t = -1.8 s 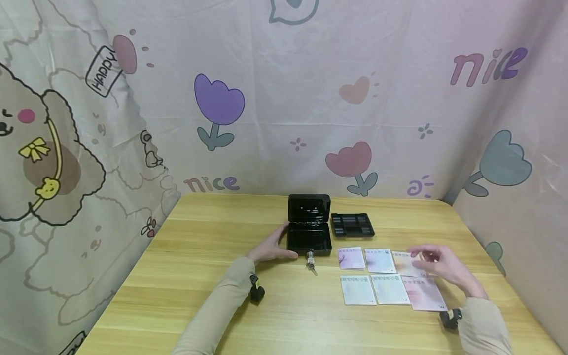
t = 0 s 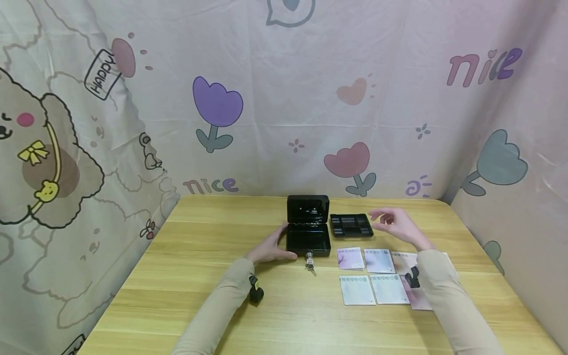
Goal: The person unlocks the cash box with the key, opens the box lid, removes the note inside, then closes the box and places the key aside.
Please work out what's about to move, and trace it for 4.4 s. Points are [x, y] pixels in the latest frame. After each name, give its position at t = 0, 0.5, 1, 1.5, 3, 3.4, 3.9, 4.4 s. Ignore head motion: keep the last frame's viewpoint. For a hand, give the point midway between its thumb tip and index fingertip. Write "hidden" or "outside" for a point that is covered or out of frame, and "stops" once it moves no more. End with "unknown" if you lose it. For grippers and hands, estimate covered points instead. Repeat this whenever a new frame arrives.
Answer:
right hand: [368, 222] [359, 220] [351, 220] [345, 225] [345, 231] [347, 229] stops

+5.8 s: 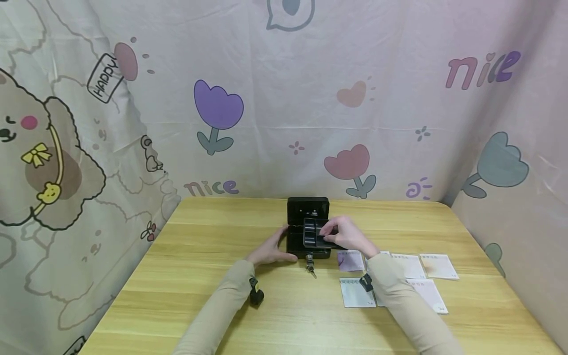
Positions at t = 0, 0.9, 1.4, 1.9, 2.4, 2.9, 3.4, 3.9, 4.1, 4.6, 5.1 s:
black coin tray: [324, 234] [309, 237] [308, 239] [308, 239] [308, 239] [308, 239] [308, 239] [308, 239] [308, 239] [308, 239] hidden
right hand: [317, 239] [302, 241] [301, 242] [301, 243] [305, 228] [325, 209] [326, 206] [328, 205] [329, 207] [328, 217] [328, 232]

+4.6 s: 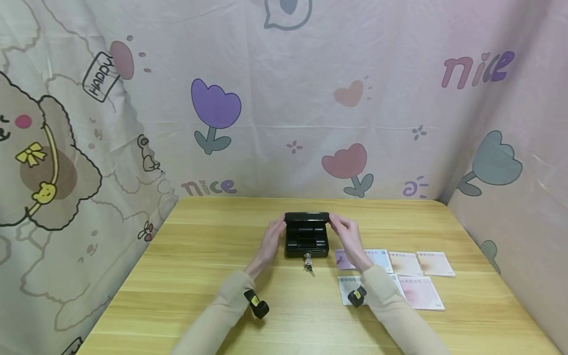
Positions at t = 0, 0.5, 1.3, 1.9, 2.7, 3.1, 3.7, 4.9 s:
black cash box: [306, 236] [307, 238] [306, 239] [302, 239] [293, 237] stops
silver keys on a ring: [308, 264] [308, 264] [308, 264] [308, 264] [308, 264] [308, 264] [302, 257] [302, 254]
left hand: [277, 219] [278, 234] [280, 241] [276, 244] [270, 235] stops
right hand: [326, 216] [326, 231] [325, 237] [320, 236] [309, 239] [306, 251] [296, 258] [298, 260]

